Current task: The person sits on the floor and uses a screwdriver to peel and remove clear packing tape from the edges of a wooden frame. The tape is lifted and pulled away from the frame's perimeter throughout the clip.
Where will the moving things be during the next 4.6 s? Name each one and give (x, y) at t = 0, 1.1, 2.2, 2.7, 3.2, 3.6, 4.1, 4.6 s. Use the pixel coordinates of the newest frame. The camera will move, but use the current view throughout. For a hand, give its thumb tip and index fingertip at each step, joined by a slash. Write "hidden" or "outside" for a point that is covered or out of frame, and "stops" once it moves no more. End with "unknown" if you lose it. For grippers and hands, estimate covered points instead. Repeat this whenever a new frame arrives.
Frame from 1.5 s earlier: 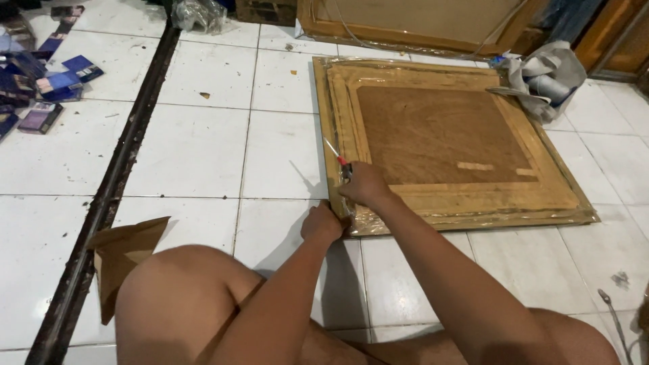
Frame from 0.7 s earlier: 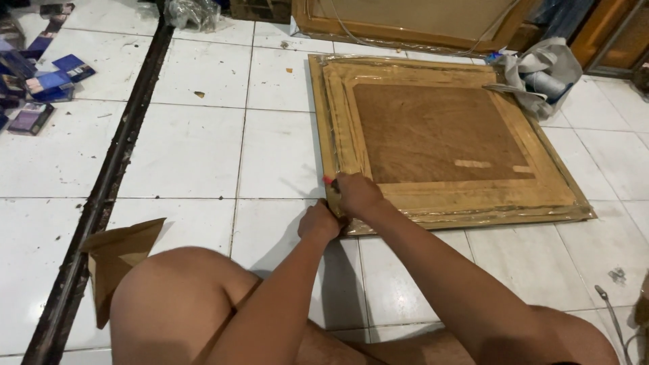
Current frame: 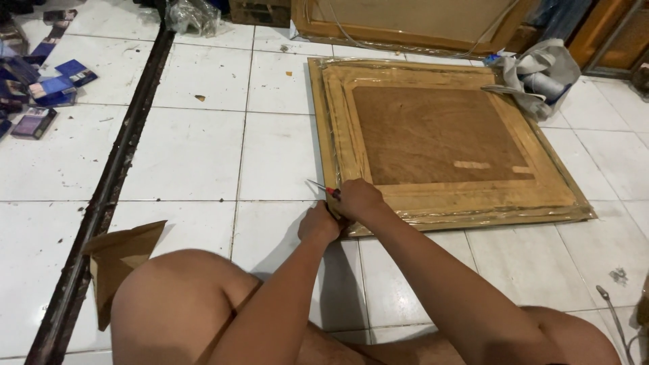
wooden picture frame with brown backing: (441, 137) (441, 137) (441, 137) (441, 137) (436, 139) (448, 142) (392, 113) (361, 118)
red and black screwdriver: (332, 192) (335, 189) (634, 320) (641, 300) (589, 235) (524, 217) (568, 183) (549, 155)
left hand: (339, 226)/(332, 215) (337, 217)/(330, 214) (340, 207)/(340, 209) unknown
right hand: (333, 204)/(345, 204) (334, 206)/(345, 210) (630, 291)/(631, 303) (629, 278)/(623, 283) (566, 231)/(554, 233) (509, 214)/(509, 218) (545, 184)/(536, 187) (535, 157)/(513, 162)

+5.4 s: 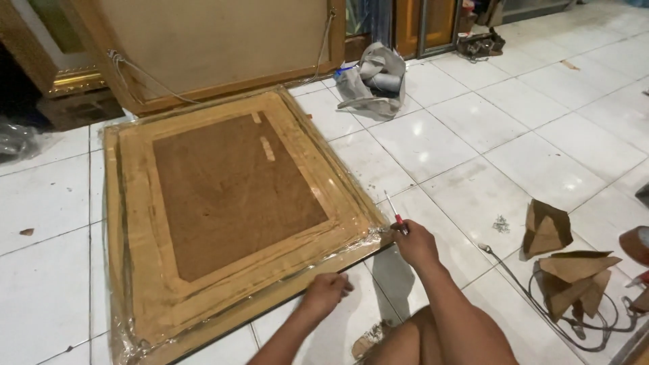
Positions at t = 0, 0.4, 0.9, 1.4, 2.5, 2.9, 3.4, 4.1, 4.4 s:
red and black screwdriver: (399, 219) (392, 221) (372, 261) (372, 268) (361, 268) (362, 267) (363, 269) (363, 274) (366, 261)
left hand: (341, 275)/(349, 286) (280, 304)/(279, 276) (301, 302)/(289, 271) (285, 307)/(296, 269) (281, 306)/(297, 264) (280, 308)/(296, 264) (283, 295)/(298, 260) stops
right hand: (396, 231)/(393, 227) (394, 236)/(392, 236) (375, 265)/(375, 269) (372, 280)/(377, 267) (357, 274)/(359, 267) (357, 274)/(361, 266) (362, 274)/(364, 262) (355, 275)/(352, 288) (359, 270)/(362, 277)

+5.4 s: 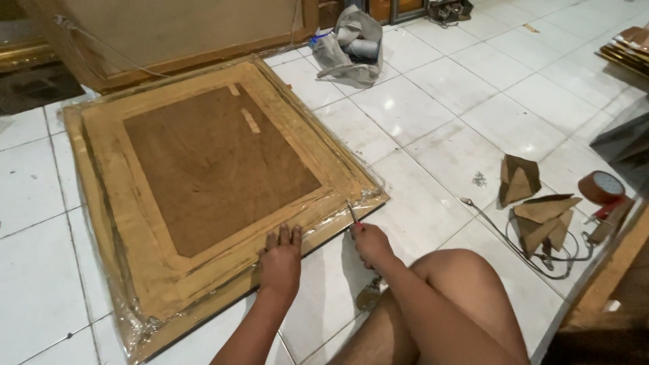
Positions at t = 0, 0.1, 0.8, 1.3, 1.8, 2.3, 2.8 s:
red and black screwdriver: (358, 226) (352, 222) (358, 194) (359, 192) (354, 195) (361, 191) (360, 196)
right hand: (353, 225)/(353, 236) (351, 221)/(348, 233) (357, 205)/(362, 208) (351, 204)/(356, 206) (352, 209)/(355, 211) (359, 204)/(361, 205) (356, 211)/(355, 203)

